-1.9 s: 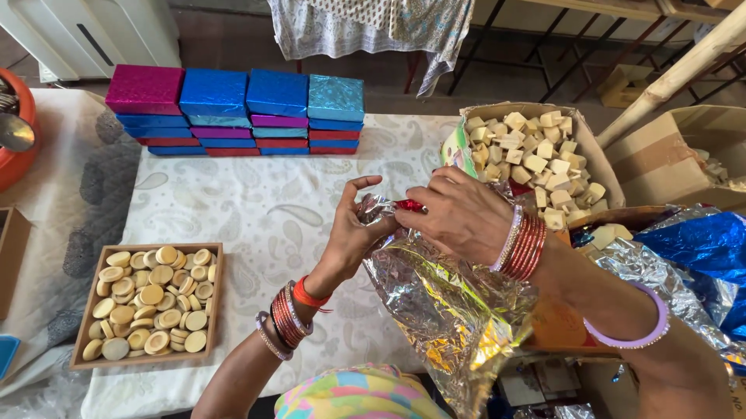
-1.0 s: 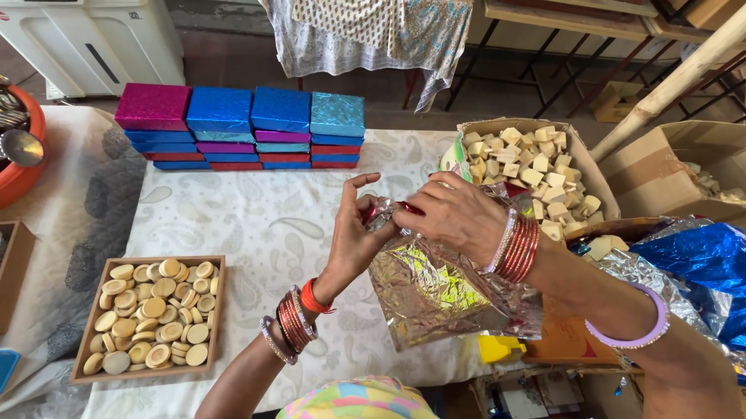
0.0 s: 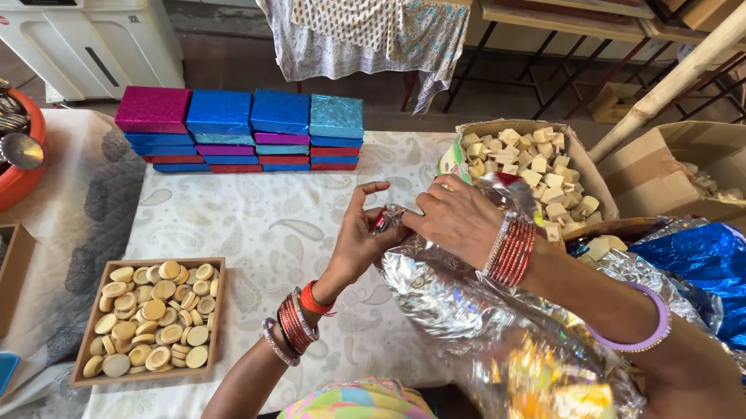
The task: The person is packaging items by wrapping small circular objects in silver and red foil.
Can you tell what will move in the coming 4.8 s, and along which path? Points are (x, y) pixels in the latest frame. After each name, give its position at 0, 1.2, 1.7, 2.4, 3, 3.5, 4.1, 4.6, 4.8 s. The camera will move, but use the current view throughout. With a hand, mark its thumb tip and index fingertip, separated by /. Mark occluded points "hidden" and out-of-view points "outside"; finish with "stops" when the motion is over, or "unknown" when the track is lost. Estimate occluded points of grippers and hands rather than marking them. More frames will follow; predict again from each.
silver and red foil sheet: (495, 314) (454, 295) (444, 304) (434, 319) (444, 330) (440, 298) (442, 329) (434, 330) (431, 334)
left hand: (405, 228)/(387, 185) (387, 238)/(387, 229) (384, 236)/(389, 236) (374, 239)/(378, 233) (384, 243)/(387, 240) (385, 251)/(387, 247) (383, 255)/(387, 252) (371, 255)/(375, 248) (368, 255)/(371, 249)
right hand: (427, 223)/(419, 218) (450, 244)/(430, 193) (453, 208)/(454, 199) (457, 218)/(466, 192) (409, 238)/(416, 234) (464, 205)/(468, 194) (476, 274)/(494, 233) (461, 282)/(461, 245) (456, 279)/(458, 238)

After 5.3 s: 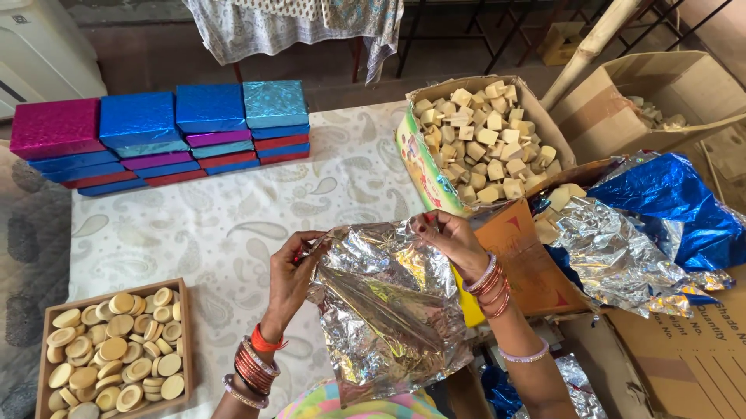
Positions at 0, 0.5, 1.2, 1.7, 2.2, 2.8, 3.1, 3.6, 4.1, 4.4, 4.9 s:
silver and red foil sheet: (388, 305) (387, 300) (387, 297) (352, 298) (344, 290) (334, 297) (333, 301) stops
left hand: (321, 249)/(323, 237) (320, 250)/(327, 254) (313, 244)/(321, 262) (295, 233)/(293, 245) (296, 254)/(292, 258) (282, 249)/(268, 244) (327, 286)/(319, 274) (322, 293)/(323, 274) (324, 299)/(322, 280) (327, 325)/(322, 277) (325, 329)/(320, 278)
right hand: (420, 234)/(413, 221) (428, 212)/(426, 208) (436, 194)/(432, 195) (385, 202)/(382, 202) (367, 225)/(376, 209) (312, 318)/(309, 287) (314, 320)/(316, 297) (347, 383)/(333, 358) (364, 390)/(344, 372) (388, 387)/(370, 377) (415, 298)/(438, 297)

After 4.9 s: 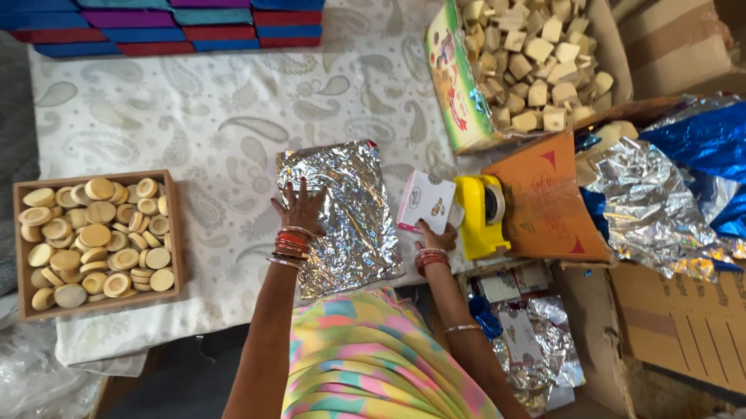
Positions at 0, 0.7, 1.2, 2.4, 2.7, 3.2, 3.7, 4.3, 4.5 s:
small white and pink box: (427, 204) (426, 202) (408, 186) (336, 213) (340, 209) (337, 218) stops
left hand: (325, 238)/(325, 187) (326, 238)/(317, 195) (327, 239)/(319, 195) (292, 204)/(300, 185) (299, 198)/(304, 182) (300, 200)/(305, 178) (295, 198)/(297, 175) (350, 253)/(332, 191) (344, 253)/(329, 193)
right hand: (421, 220)/(443, 222) (419, 218)/(443, 217) (412, 205)/(422, 203) (364, 235)/(354, 227) (371, 235)/(359, 224) (365, 250)/(355, 233) (354, 242)/(352, 225) (363, 180)/(371, 178) (368, 179)/(372, 180)

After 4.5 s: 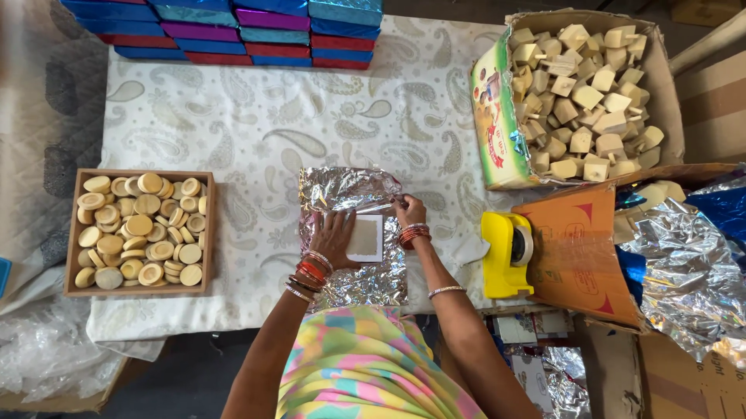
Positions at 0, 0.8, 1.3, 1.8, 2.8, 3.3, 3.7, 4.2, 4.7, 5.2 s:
silver and red foil sheet: (352, 237) (355, 227) (355, 224) (358, 224) (359, 225) (358, 220) (360, 220) (361, 233) stops
left hand: (359, 271)/(352, 210) (352, 273)/(363, 212) (338, 241)/(361, 219) (350, 266)/(365, 239) (316, 243)/(312, 237) (357, 266)/(370, 246) (360, 250)/(373, 244) (366, 252)/(381, 251) (351, 241)/(365, 220) (323, 272)/(320, 237)
right hand: (392, 200)/(397, 201) (376, 300)/(368, 281) (369, 290)/(366, 284) (381, 263)/(379, 257) (388, 253)/(384, 237) (399, 238)/(401, 229) (407, 272)/(408, 256) (417, 256)/(419, 245) (361, 290)/(357, 262) (357, 286)/(353, 257)

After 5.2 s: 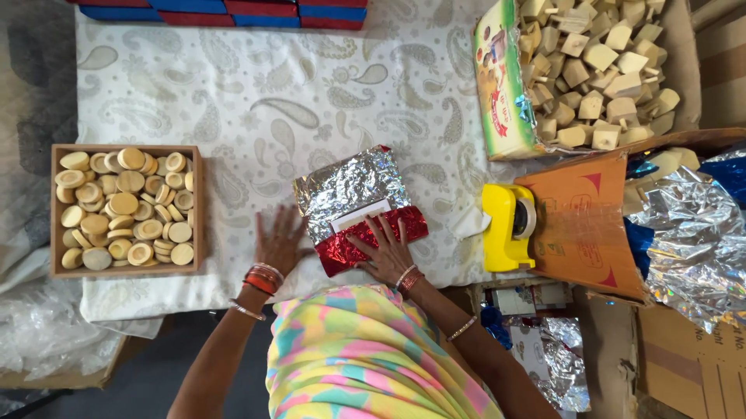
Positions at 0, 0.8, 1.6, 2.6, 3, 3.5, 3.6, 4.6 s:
silver and red foil sheet: (359, 209) (355, 210) (356, 208) (374, 221) (383, 232) (381, 239) (381, 238) (373, 235)
left hand: (319, 254)/(314, 218) (356, 237)/(362, 209) (348, 231)/(353, 192) (350, 229)/(314, 177) (345, 218)/(345, 192) (363, 234)/(339, 213) (363, 234)/(339, 213) (360, 230)/(321, 189)
right hand: (353, 268)/(349, 238) (370, 238)/(365, 234) (372, 170)/(381, 144) (404, 209)/(408, 202) (417, 230)/(421, 221) (399, 247)/(424, 219) (397, 246)/(423, 222) (387, 235)/(381, 229)

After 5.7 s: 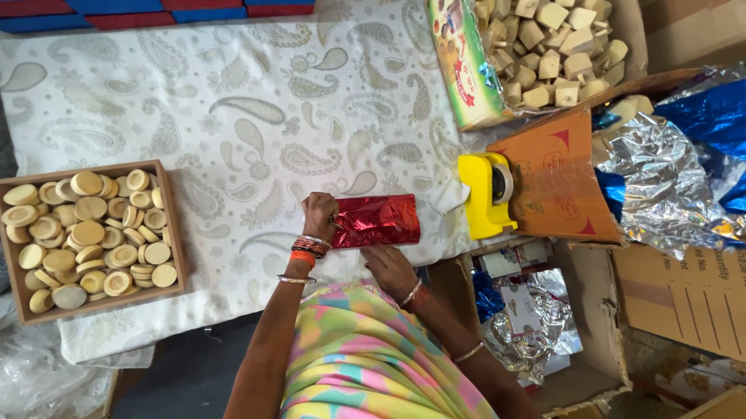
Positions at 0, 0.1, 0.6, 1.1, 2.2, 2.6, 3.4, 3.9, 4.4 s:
left hand: (333, 217)/(334, 214) (335, 218)/(334, 215) (336, 221)/(343, 215) (340, 220)/(346, 217) (346, 228)/(342, 214) (333, 242)/(318, 237) (334, 239)/(344, 225) (337, 240)/(345, 221) (340, 239)/(347, 217)
right hand: (367, 265)/(364, 252) (363, 265)/(362, 242) (367, 242)/(371, 231) (371, 241)/(377, 225) (369, 240)/(378, 220) (367, 240)/(379, 217) stops

